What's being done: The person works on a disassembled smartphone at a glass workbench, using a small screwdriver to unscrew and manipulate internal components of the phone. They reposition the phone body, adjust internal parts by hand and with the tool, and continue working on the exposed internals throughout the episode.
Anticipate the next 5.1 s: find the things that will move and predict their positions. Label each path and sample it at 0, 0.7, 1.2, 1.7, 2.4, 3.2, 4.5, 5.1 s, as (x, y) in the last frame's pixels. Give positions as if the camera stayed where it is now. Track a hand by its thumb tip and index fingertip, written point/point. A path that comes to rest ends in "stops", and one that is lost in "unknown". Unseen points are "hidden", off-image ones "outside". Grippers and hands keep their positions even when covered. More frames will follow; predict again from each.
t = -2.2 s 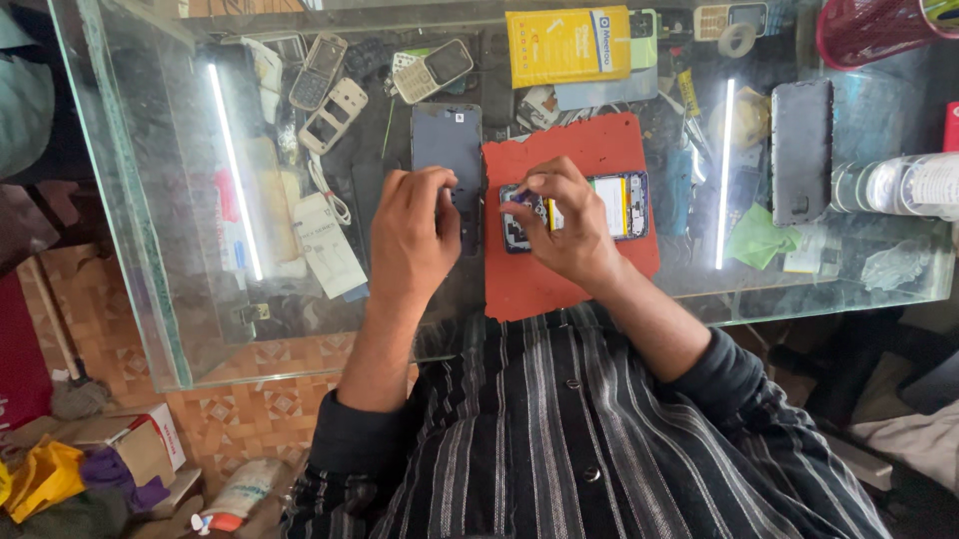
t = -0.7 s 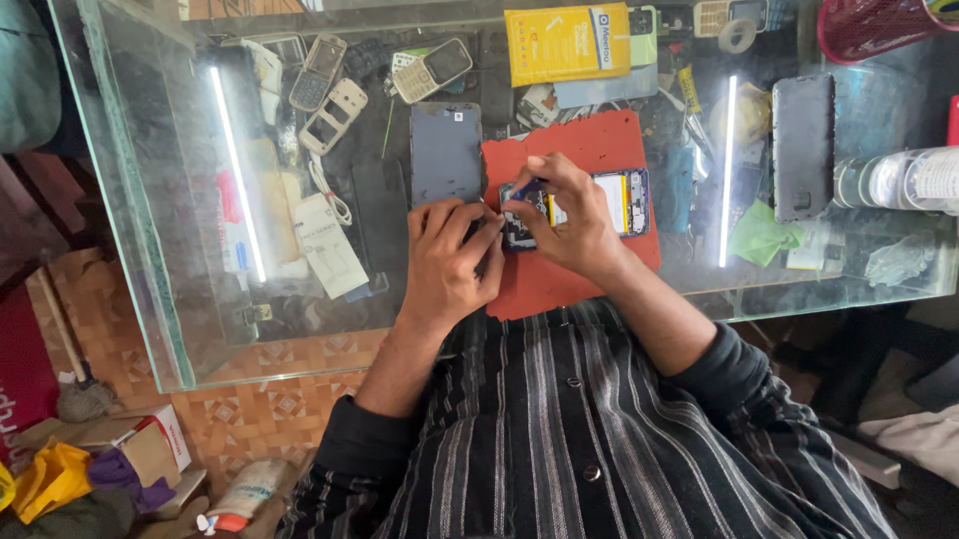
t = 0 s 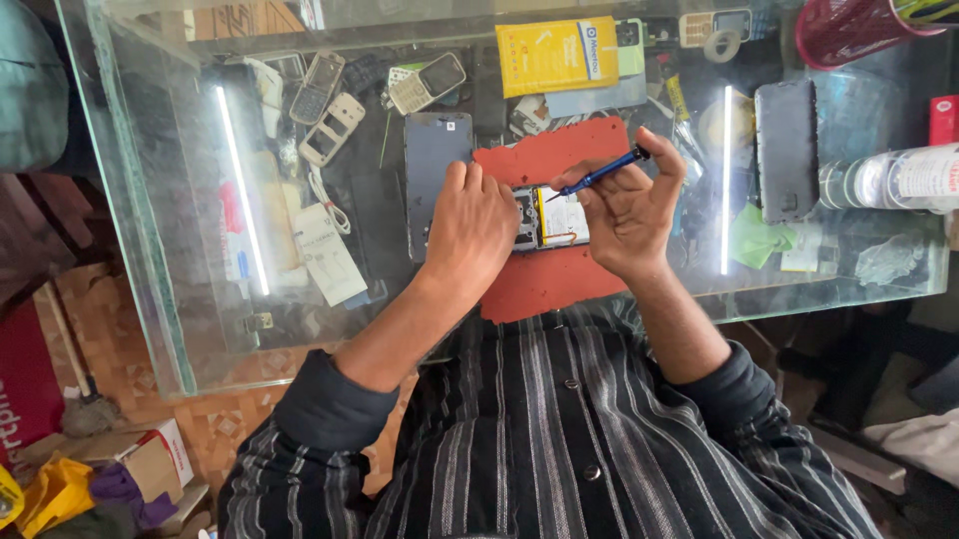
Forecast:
opened smartphone with exposed battery: (566, 214) (566, 214) (566, 214) (566, 214) (507, 218) (568, 211) stops
small blue screwdriver: (598, 175) (532, 172) (516, 193) hidden hidden (511, 183) (622, 198) (593, 204)
left hand: (502, 205)/(488, 204) (447, 202)/(441, 187) (441, 196)/(435, 181) (428, 200)/(429, 182) (460, 245)/(439, 191) (518, 266)/(490, 208) (508, 183)/(496, 169) (493, 186)/(486, 183)
right hand: (583, 186)/(643, 126) (517, 185)/(557, 142) (515, 200)/(524, 189) (490, 224)/(485, 204) (451, 204)/(434, 168) (511, 191)/(507, 155) (608, 211)/(665, 166) (581, 221)/(635, 165)

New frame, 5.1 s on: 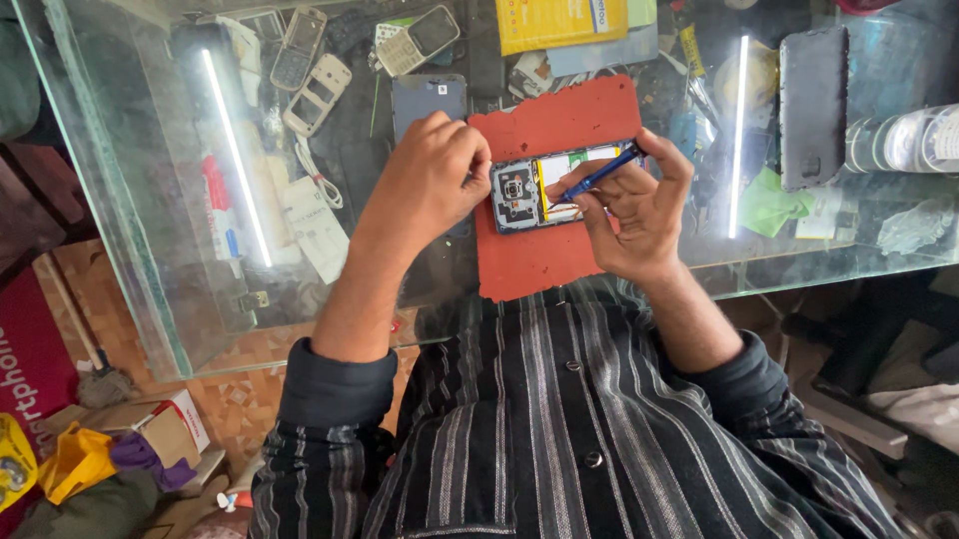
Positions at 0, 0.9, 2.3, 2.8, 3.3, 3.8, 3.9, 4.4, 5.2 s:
small blue screwdriver: (598, 175) (592, 185) hidden hidden (512, 222) (531, 210) (559, 193) (629, 181) (755, 166)
left hand: (490, 158)/(483, 154) (505, 155)/(496, 146) (463, 228)/(465, 211) (489, 243)/(486, 233) (494, 240)/(490, 228) (496, 233)/(487, 228) (496, 234)/(491, 228) (491, 223)/(488, 210) (484, 220)/(480, 211)
right hand: (585, 194)/(643, 132) (581, 203)/(636, 144) (517, 238)/(511, 234) (511, 239)/(505, 227) (497, 233)/(508, 205) (529, 217)/(551, 186) (548, 208)/(582, 172) (609, 195)/(676, 153) (724, 168)/(837, 147)

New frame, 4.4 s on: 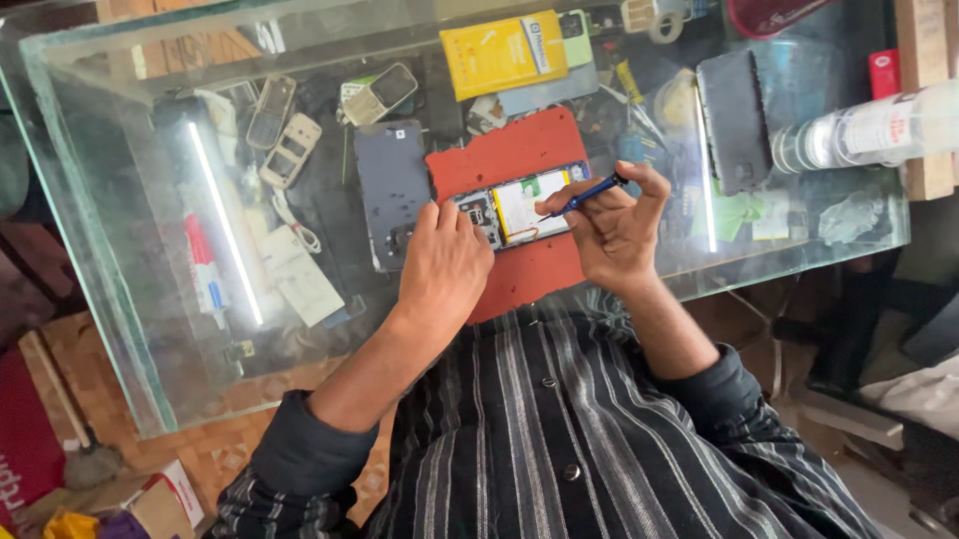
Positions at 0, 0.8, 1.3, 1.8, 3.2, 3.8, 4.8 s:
small blue screwdriver: (584, 196) (697, 172) (680, 181) (675, 185) (675, 193) (650, 182) (509, 176)
left hand: (464, 250)/(461, 238) (457, 247)/(453, 239) (449, 255)/(449, 247) (501, 284)/(501, 279) (512, 276)/(512, 257) (418, 217)/(415, 196) (495, 250)/(455, 202)
right hand: (570, 212)/(621, 166) (671, 177)/(764, 147) (651, 190)/(735, 159) (649, 199)/(730, 162) (651, 207)/(727, 172) (629, 198)/(691, 148) (500, 195)/(527, 160)

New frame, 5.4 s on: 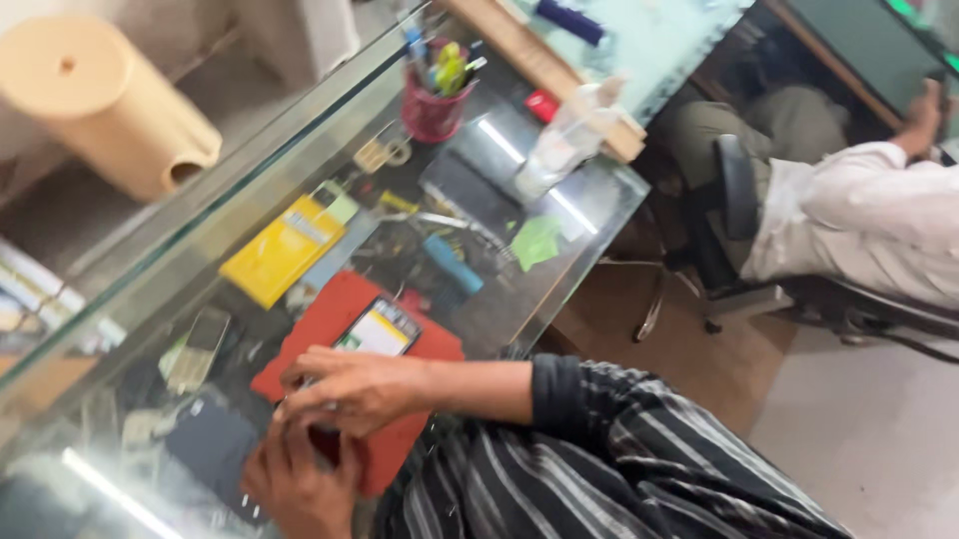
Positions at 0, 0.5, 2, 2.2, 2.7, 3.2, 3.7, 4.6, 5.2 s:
opened smartphone with exposed battery: (352, 374) (349, 373) (379, 349) (382, 351) (402, 355) (391, 334) (418, 368) (424, 368) (402, 366)
small blue screwdriver: hidden hidden (364, 318) (393, 295) (456, 280) (450, 279) (489, 326) (477, 349) (457, 342)
left hand: (347, 416)/(301, 405) (348, 418)/(293, 401) (392, 399)/(321, 378) (391, 400)/(323, 370) (392, 419)/(352, 396) (405, 382)/(324, 354) (304, 415)/(282, 387) (363, 375)/(363, 379) (256, 449)/(245, 455)
right hand: (313, 423)/(269, 415) (330, 437)/(267, 422) (371, 328)/(361, 277) (394, 316)/(399, 255) (445, 301)/(429, 270) (430, 300)/(445, 298) (471, 322)/(457, 312) (478, 364)/(452, 322) (443, 361)/(433, 313)

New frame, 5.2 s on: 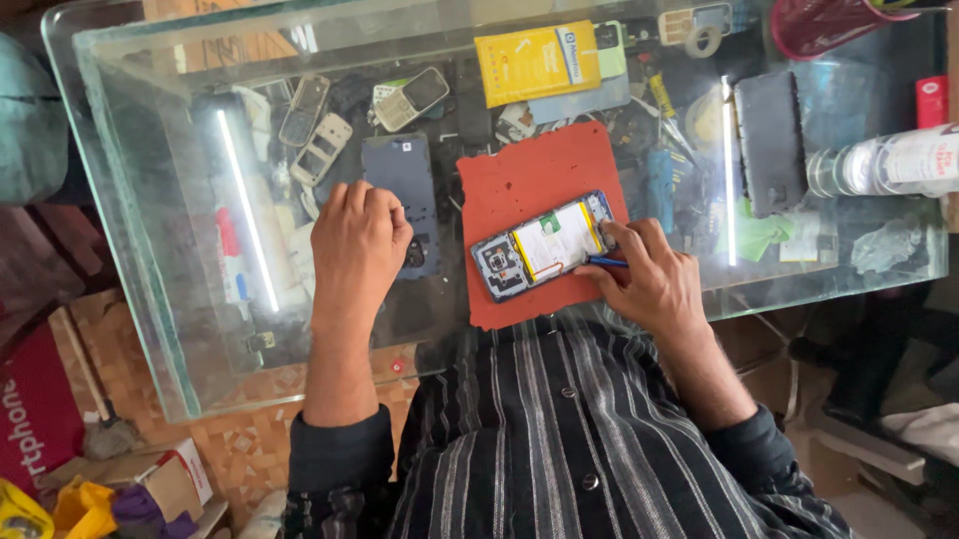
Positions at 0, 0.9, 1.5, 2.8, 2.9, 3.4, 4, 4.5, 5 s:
opened smartphone with exposed battery: (545, 244) (540, 223) (534, 215) stops
small blue screwdriver: (605, 262) (657, 226) (623, 244) (603, 251) (619, 242) (603, 240) (604, 239) (604, 239) (615, 237)
left hand: (396, 214)/(389, 212) (543, 269)/(555, 220) (543, 255)/(551, 220) (541, 257)/(553, 220) (541, 256)/(550, 219) (540, 256)/(548, 220) (552, 252)/(543, 220) stops
right hand: (579, 268)/(608, 222) (641, 233)/(703, 223) (615, 250)/(655, 248) (592, 265)/(621, 253) (592, 246)/(632, 229) (603, 247)/(624, 229) (595, 251)/(612, 239) (603, 243)/(628, 218) (599, 243)/(641, 216)

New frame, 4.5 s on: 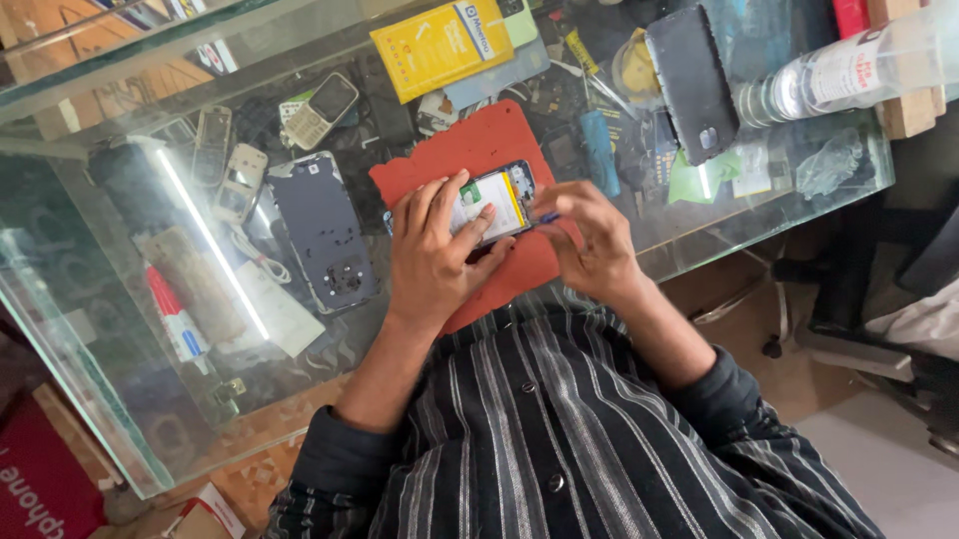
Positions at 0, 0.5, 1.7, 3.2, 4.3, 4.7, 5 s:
small blue screwdriver: (545, 220) (556, 215) (626, 196) (588, 203) (557, 222) (562, 211) (571, 202)
left hand: (505, 243)/(487, 210) (507, 240)/(489, 207) (528, 213)/(524, 202) (456, 224)/(447, 214) (345, 236)/(347, 218) (515, 261)/(490, 210) (515, 240)/(504, 201)
right hand: (549, 222)/(560, 197) (545, 222)/(573, 192) (609, 209)/(663, 163) (572, 213)/(627, 190) (554, 222)/(571, 215) (545, 214)/(570, 193) (552, 206)/(586, 174)

